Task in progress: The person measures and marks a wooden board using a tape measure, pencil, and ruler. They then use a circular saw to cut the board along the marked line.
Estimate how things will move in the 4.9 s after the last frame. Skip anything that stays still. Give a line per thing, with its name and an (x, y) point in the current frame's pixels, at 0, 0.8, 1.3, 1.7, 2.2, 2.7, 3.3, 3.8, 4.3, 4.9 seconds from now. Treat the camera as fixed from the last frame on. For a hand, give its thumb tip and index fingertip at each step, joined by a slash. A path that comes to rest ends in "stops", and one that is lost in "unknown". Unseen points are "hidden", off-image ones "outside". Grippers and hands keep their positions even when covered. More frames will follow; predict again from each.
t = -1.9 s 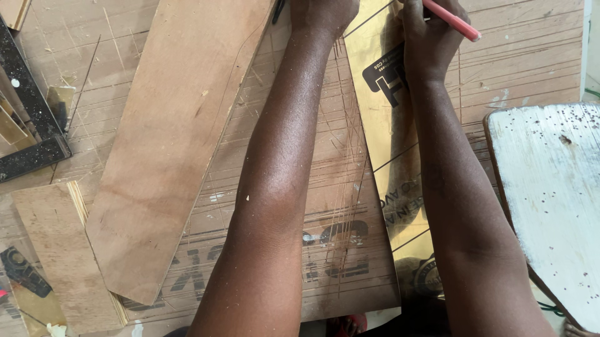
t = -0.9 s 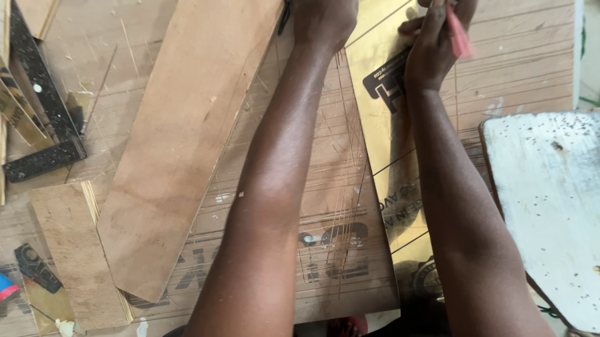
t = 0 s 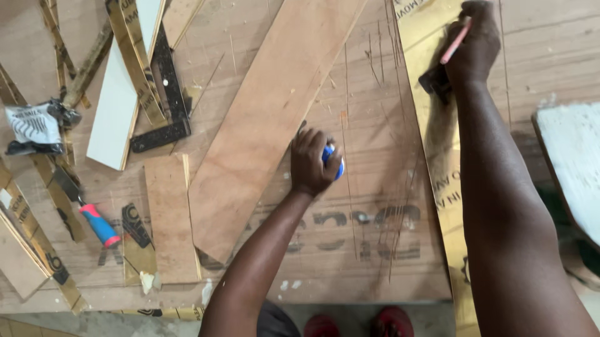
pink pencil: (456, 42) (452, 313) (526, 56) (503, 16) (500, 22) (501, 22) (460, 57) (412, 168) (358, 170) (448, 138)
blue tape measure: (332, 161) (328, 164) (342, 168) (343, 165) (343, 166) (344, 165) (343, 164) (329, 161) (337, 170) (334, 157)
long gold printed laminate strip: (448, 183) (459, 236) (462, 245) (458, 216) (456, 220) (458, 221) (483, 253) stops
left hand: (338, 149)/(329, 145) (341, 169)/(332, 152) (355, 171)/(345, 147) (356, 167)/(346, 142) (355, 166)/(346, 144) (357, 166)/(347, 143) (358, 167)/(342, 138) (341, 165)/(341, 146) (346, 171)/(337, 148) (341, 156)/(340, 140)
right hand: (455, 32)/(461, 16) (441, 296)/(464, 287) (499, 42)/(499, 42) (479, 4)/(480, 8) (478, 8)/(479, 11) (480, 10)/(481, 14) (460, 49)/(462, 29) (405, 159)/(400, 142) (349, 167)/(345, 153) (435, 124)/(441, 116)

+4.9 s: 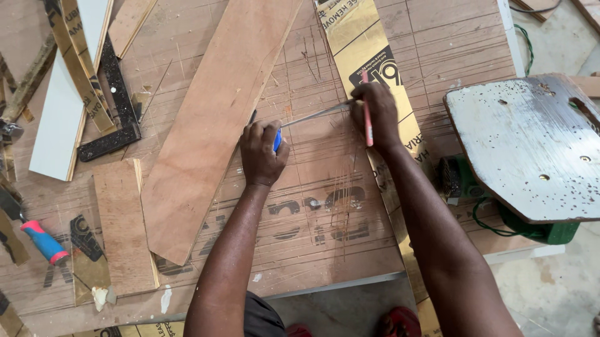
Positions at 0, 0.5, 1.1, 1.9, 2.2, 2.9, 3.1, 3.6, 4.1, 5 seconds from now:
pink pencil: (367, 112) (380, 88) (379, 83) (376, 89) (377, 88) (376, 90) (375, 90) (379, 90) (380, 90) (379, 70)
blue tape measure: (276, 139) (299, 32) (302, 19) (303, 22) (304, 22) (310, 21) (315, 16) (323, 14) (320, 12) (306, 107)
long gold printed laminate strip: (398, 201) (393, 179) (390, 173) (387, 175) (387, 176) (388, 176) (388, 175) (391, 175) (391, 174) (398, 187)
left hand: (283, 139)/(279, 123) (298, 38)/(295, 30) (299, 22)/(297, 20) (301, 23)/(300, 23) (299, 24)/(296, 25) (313, 22)/(310, 22) (319, 18)/(317, 17) (322, 8)/(319, 10) (318, 5)/(317, 9) (314, 93)/(306, 95)
right hand: (356, 103)/(357, 94) (370, 82)/(380, 66) (368, 79)/(378, 61) (365, 85)/(375, 66) (365, 85)/(374, 65) (365, 86)/(375, 67) (364, 87)/(375, 67) (367, 86)/(378, 66) (368, 86)/(379, 66) (374, 68)/(380, 50)

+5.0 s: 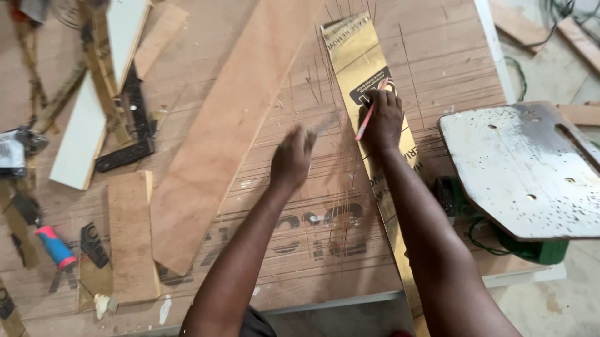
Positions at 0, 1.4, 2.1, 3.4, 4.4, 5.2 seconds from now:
pink pencil: (370, 110) (379, 139) (382, 124) (379, 200) (390, 207) (413, 206)
blue tape measure: (302, 145) (229, 229) stops
long gold printed laminate strip: (392, 215) (439, 102) (426, 52) (453, 51) (460, 67) (434, 105)
long plywood board with clipped corner: (239, 103) outside outside (389, 42) (384, 38) (359, 78)
left hand: (312, 132)/(306, 134) (231, 168)/(188, 115) (232, 150)/(171, 80) (319, 175)/(303, 175) (304, 138)/(298, 152) (320, 142)/(306, 147)
right hand: (365, 109)/(369, 94) (376, 139)/(384, 115) (374, 120)/(387, 96) (375, 194)/(394, 175) (374, 208)/(386, 184) (396, 198)/(412, 181)

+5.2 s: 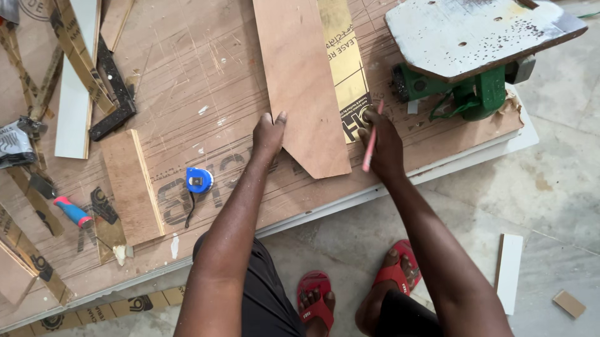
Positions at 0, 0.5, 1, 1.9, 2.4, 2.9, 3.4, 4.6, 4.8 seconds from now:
pink pencil: (372, 138) (368, 161) (369, 153) (371, 150) (372, 153) (372, 153) (370, 152) stops
long gold printed laminate strip: (339, 37) (363, 14) stops
long plywood board with clipped corner: (292, 47) (307, 56) (307, 47) (304, 39) (301, 35) (300, 37) (299, 35) (307, 21) (303, 10)
left hand: (285, 111)/(277, 122) (300, 121)/(280, 106) (303, 124)/(279, 103) (302, 131)/(279, 106) (300, 135)/(278, 110) (299, 136)/(276, 111) (299, 137)/(276, 111) (325, 135)/(318, 81) (331, 125)/(324, 63)
right hand: (356, 136)/(362, 114) (341, 177)/(359, 138) (338, 180)/(358, 134) (340, 179)/(359, 131) (343, 181)/(358, 135) (341, 183)/(358, 136) (341, 185)/(357, 136) (345, 179)/(355, 137) (349, 171)/(356, 133)

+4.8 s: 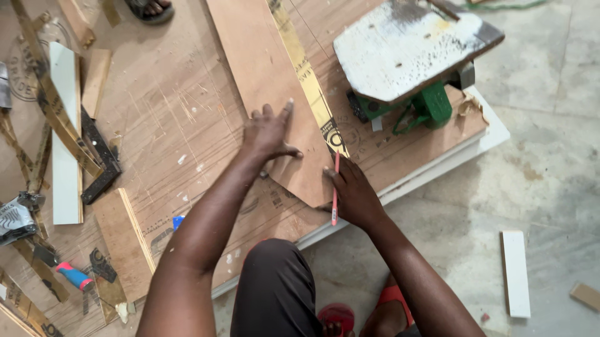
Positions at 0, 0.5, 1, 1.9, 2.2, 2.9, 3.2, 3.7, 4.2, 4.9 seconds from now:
pink pencil: (336, 188) (337, 189) (316, 195) (213, 195) stops
long plywood board with clipped corner: (256, 61) (261, 50) (261, 63) (261, 80) (270, 94) (283, 110) (283, 112) (285, 108) stops
green circular saw with base plate: (415, 66) (415, 66) (415, 66) (390, 70) (404, 75) (385, 130) (363, 147) (343, 156) stops
left hand: (302, 163)/(288, 102) (306, 161)/(294, 98) (299, 149)/(296, 103) (311, 168)/(291, 106) (313, 172)/(293, 112) (320, 171)/(299, 112) (323, 170)/(301, 115) (319, 163)/(308, 113) (328, 165)/(306, 112) (327, 162)/(309, 112)
right hand: (327, 204)/(327, 168) (330, 206)/(329, 169) (318, 202)/(311, 181) (442, 109)/(424, 110) (450, 96)/(437, 93) (449, 123)/(460, 102) (416, 155)/(419, 145) (416, 183)/(411, 171) (401, 174)/(405, 170) (407, 181)/(409, 177)

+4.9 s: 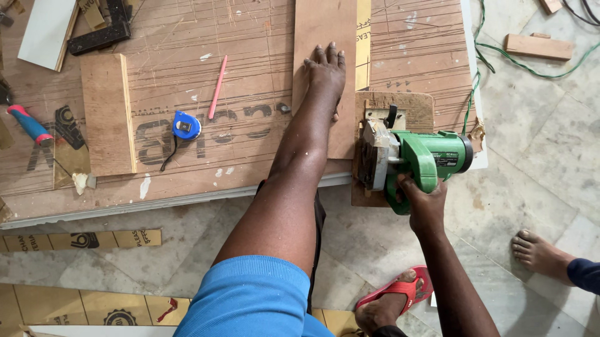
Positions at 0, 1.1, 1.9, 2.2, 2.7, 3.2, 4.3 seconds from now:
long plywood board with clipped corner: (325, 26) (325, 19) (324, 21) (324, 18) (324, 15) (324, 9) (326, 19)
green circular saw with base plate: (408, 154) (406, 138) (405, 126) (405, 122) (403, 114) (402, 106) (404, 94)
left hand: (329, 110)/(341, 49) (330, 107)/(341, 48) (329, 121)/(340, 54) (329, 120)/(341, 55) (328, 125)/(340, 56) (329, 128)/(340, 56) (329, 116)/(344, 60)
right hand: (402, 179)/(405, 176) (404, 161)/(404, 158) (402, 146)/(402, 144) (403, 141)/(402, 138) (401, 133)/(401, 130) (401, 125)/(401, 121) (404, 110)/(405, 105)

